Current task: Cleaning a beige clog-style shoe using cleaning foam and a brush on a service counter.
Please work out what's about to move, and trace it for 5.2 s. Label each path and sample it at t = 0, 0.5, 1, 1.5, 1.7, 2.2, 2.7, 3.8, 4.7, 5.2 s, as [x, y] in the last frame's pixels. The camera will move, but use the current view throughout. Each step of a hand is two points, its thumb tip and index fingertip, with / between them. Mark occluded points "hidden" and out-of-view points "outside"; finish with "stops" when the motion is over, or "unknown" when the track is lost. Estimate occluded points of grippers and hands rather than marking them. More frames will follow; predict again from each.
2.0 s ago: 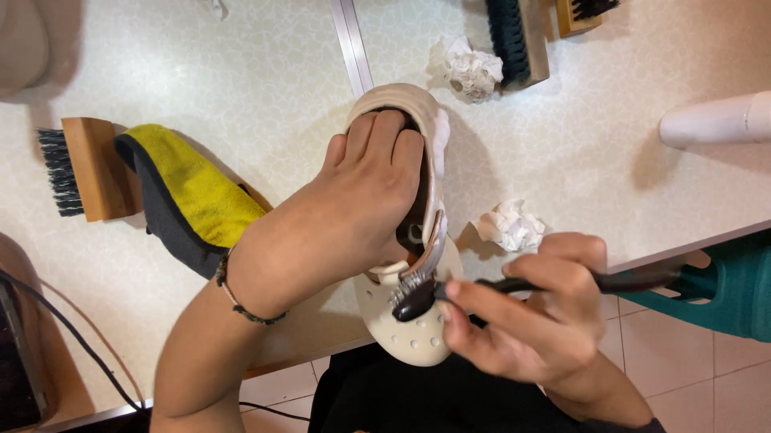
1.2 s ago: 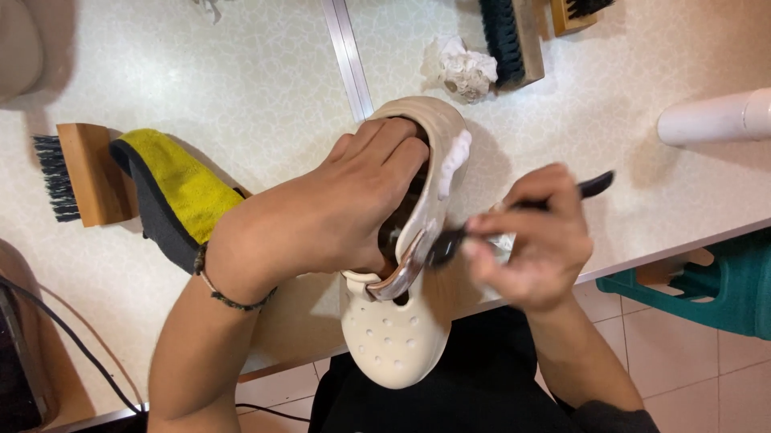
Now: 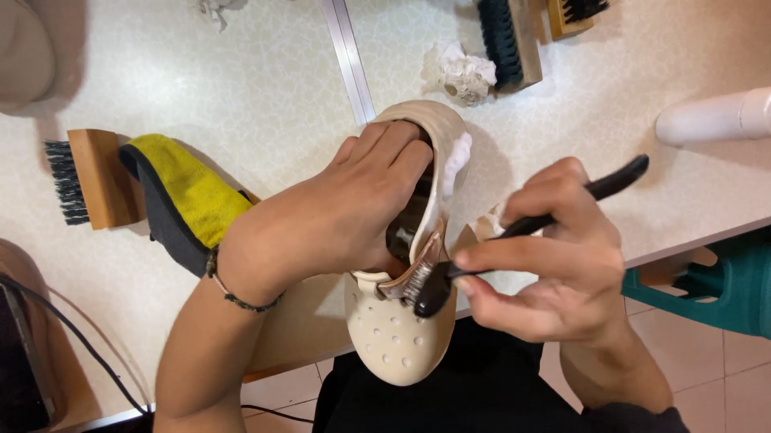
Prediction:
beige clog shoe with strap: [419, 245] [414, 246] [417, 246] [413, 244] [415, 243] [413, 243] [387, 257] [396, 262] [407, 264] [408, 263]
black long-handled detail brush: [528, 225] [528, 149] [529, 147] [505, 217] [509, 232] [505, 237] [517, 265] [535, 217] [513, 234] [558, 217]
left hand: [415, 253]/[422, 184] [395, 256]/[410, 195] [402, 257]/[415, 189] [412, 270]/[428, 174] [407, 274]/[425, 175] [386, 249]/[397, 222] [382, 243]/[416, 249] [394, 257]/[403, 263] [381, 258]/[399, 259] [406, 272]/[419, 264]
right hand: [458, 272]/[463, 257] [470, 208]/[465, 205] [470, 208]/[459, 195] [470, 244]/[477, 227] [474, 251]/[481, 233] [469, 263]/[475, 245] [458, 298]/[460, 286] [502, 224]/[511, 206] [472, 239]/[483, 229] [504, 242]/[517, 227]

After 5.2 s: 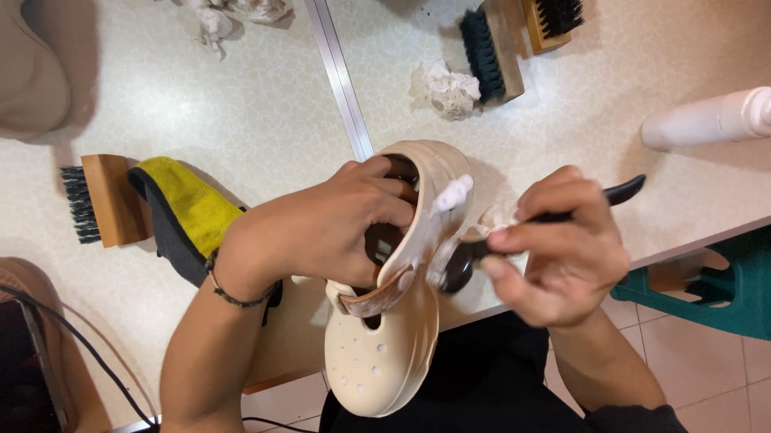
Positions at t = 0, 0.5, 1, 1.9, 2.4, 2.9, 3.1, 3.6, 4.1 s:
beige clog shoe with strap: [400, 272] [399, 282] [404, 287] [407, 288] [407, 288] [405, 290] [402, 288] [399, 286] [396, 285]
black long-handled detail brush: [540, 224] [521, 196] [511, 196] [520, 226] [518, 229] [529, 233] [538, 201] [521, 201] [506, 240]
left hand: [397, 280]/[411, 272] [371, 280]/[390, 284] [382, 279]/[394, 279] [402, 291]/[410, 284] [383, 281]/[391, 276] [393, 286]/[389, 276] [388, 281]/[387, 274] [382, 280]/[401, 279] [381, 280]/[383, 274]
right hand: [489, 249]/[502, 234] [466, 230]/[477, 218] [459, 238]/[468, 231] [470, 248]/[480, 239] [468, 250]/[478, 241] [463, 257]/[476, 249] [468, 237]/[479, 230] [462, 238]/[473, 232] [460, 262]/[468, 259]

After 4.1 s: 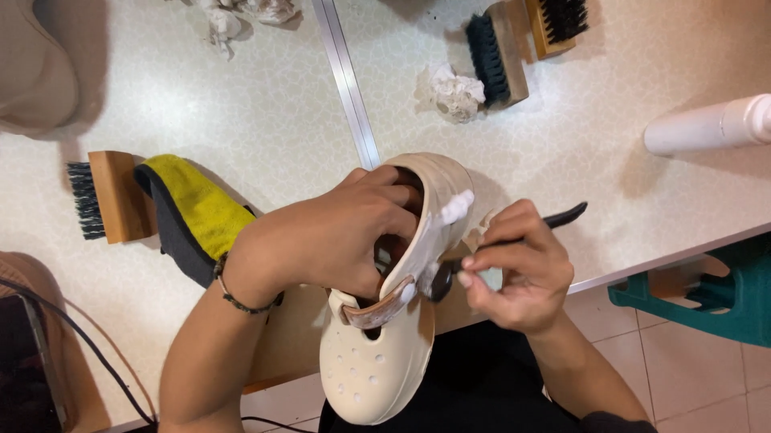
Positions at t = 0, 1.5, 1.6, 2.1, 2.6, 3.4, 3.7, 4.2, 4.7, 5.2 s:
beige clog shoe with strap: [398, 285] [397, 282] [407, 289] [394, 284] [397, 285] [395, 285] [392, 287] [394, 286] [396, 289] [390, 299]
black long-handled detail brush: [507, 242] [522, 241] [528, 234] [512, 234] [516, 207] [511, 206] [503, 208] [518, 197] [516, 194] [489, 229]
left hand: [383, 280]/[385, 274] [411, 293]/[411, 278] [400, 290]/[403, 278] [395, 281]/[429, 273] [386, 275]/[399, 276] [399, 277]/[406, 273] [397, 279]/[400, 273] [400, 280]/[398, 273] [397, 278]/[392, 270] [400, 283]/[387, 276]
right hand: [462, 263]/[470, 260] [464, 272]/[467, 266] [466, 265]/[470, 265] [458, 261]/[461, 263] [457, 236]/[468, 228] [459, 232]/[469, 217] [456, 232]/[463, 214] [457, 227]/[465, 210] [445, 236]/[448, 224] [422, 271]/[430, 259]

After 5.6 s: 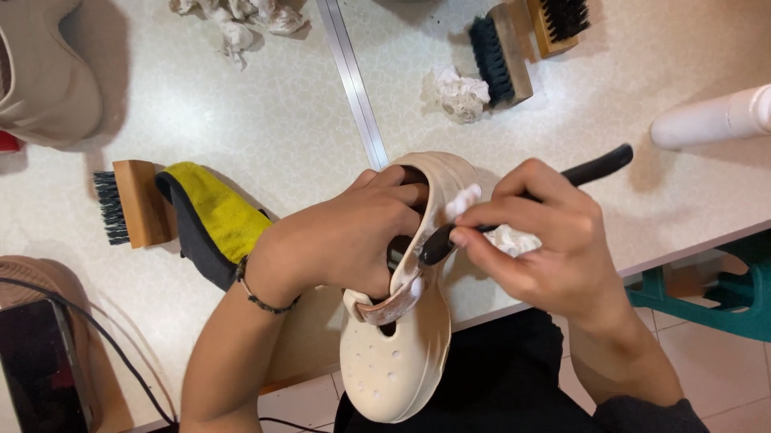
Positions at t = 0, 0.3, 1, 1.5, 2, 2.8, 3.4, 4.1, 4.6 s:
beige clog shoe with strap: [405, 284] [408, 284] [413, 247] [425, 245] [424, 242] [425, 244] [416, 249] stops
black long-handled detail brush: [523, 201] [508, 248] [507, 254] [542, 278] [525, 300] [510, 315] [510, 219] [474, 277] [485, 260]
left hand: [406, 277]/[403, 269] [410, 281]/[424, 280] [385, 249]/[408, 210] [392, 240]/[391, 223] [391, 235]/[391, 217] [391, 233]/[393, 220] [405, 251]/[406, 217] stops
right hand: [453, 230]/[462, 217] [460, 273]/[463, 259] [439, 278]/[447, 266] [446, 286]/[458, 283] [438, 295]/[449, 283] [442, 302]/[456, 299] [462, 247]/[468, 245] [430, 306]/[434, 292] [441, 281]/[447, 270]

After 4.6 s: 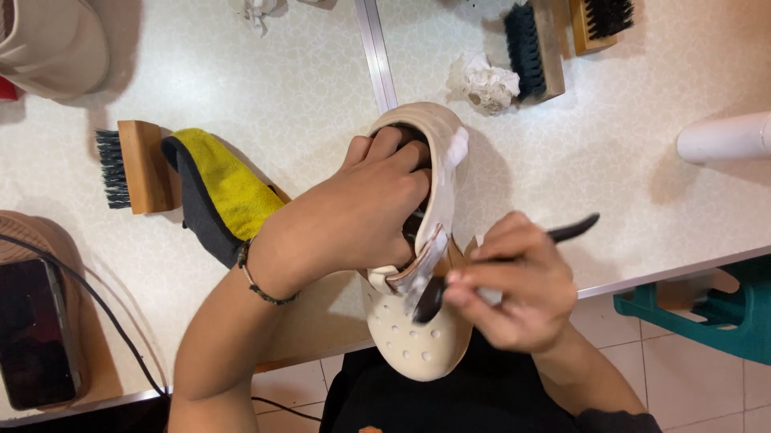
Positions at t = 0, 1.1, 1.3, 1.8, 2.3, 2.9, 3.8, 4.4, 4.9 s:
beige clog shoe with strap: [429, 242] [422, 248] [408, 261] [415, 268] [424, 237] [424, 236] [427, 242] stops
black long-handled detail brush: [502, 260] [507, 208] [502, 210] [538, 208] [522, 227] [537, 205] hidden hidden [605, 64]
left hand: [411, 243]/[416, 213] [410, 253]/[416, 221] [419, 269]/[434, 248] [425, 267]/[451, 263] [415, 232]/[430, 209] [430, 236]/[438, 211] [410, 239]/[447, 184] [402, 232]/[415, 204] [404, 238]/[438, 210]
right hand: [455, 277]/[462, 267] [474, 227]/[476, 221] [462, 253]/[468, 239] [477, 245]/[485, 243] [469, 249]/[474, 242] [474, 236]/[477, 224] unknown

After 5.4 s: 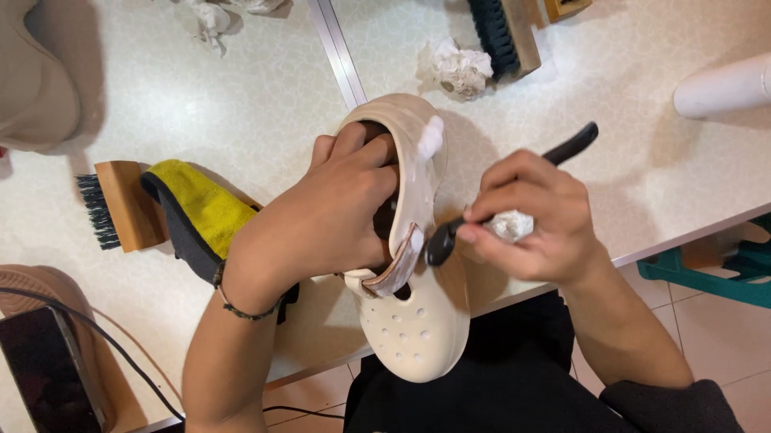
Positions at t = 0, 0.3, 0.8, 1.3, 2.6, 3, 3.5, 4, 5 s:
beige clog shoe with strap: [407, 238] [407, 238] [407, 238] [406, 239] [403, 245] [396, 251] [402, 253] [403, 251] [416, 251]
black long-handled detail brush: [511, 188] [519, 177] [500, 193] [492, 217] [517, 191] [500, 221] [512, 225] [508, 231] [550, 197]
left hand: [400, 237]/[408, 215] [412, 239]/[428, 202] [409, 246]/[412, 222] [415, 252]/[409, 221] [424, 245]/[428, 226] [415, 248]/[426, 226] [418, 254]/[434, 228] [419, 251]/[436, 223] [434, 249]/[419, 230]
right hand: [461, 230]/[472, 217] [463, 208]/[477, 196] [460, 226]/[468, 215] [450, 259]/[457, 247] [476, 203]/[484, 194] [465, 238]/[469, 230] [470, 248]/[475, 238] [463, 261]/[469, 248] [483, 240]/[491, 225]

